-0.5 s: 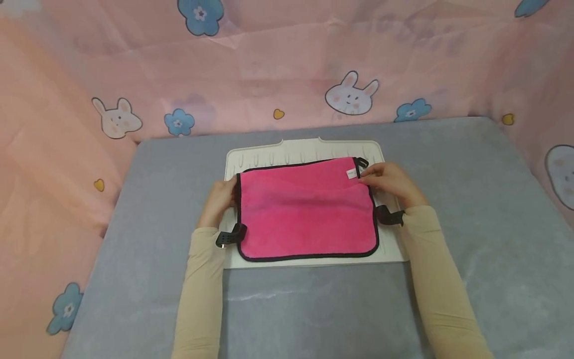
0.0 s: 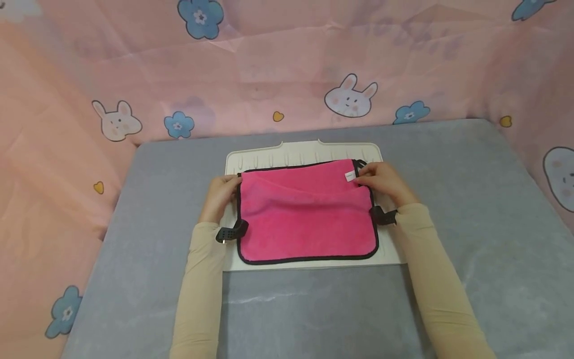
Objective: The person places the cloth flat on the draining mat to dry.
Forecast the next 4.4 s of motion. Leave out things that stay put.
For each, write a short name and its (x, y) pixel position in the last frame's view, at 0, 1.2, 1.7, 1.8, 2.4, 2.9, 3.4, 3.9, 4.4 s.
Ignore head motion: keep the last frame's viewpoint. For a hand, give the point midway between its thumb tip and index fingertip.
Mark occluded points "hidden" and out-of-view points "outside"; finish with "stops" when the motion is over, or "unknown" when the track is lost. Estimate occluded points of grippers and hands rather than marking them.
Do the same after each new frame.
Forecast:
left hand: (252, 180) (254, 195) (252, 224) (251, 225) (248, 227) (249, 243) (248, 247) stops
right hand: (364, 179) (365, 182) (374, 211) (376, 216) (379, 222) (382, 233) (384, 234) stops

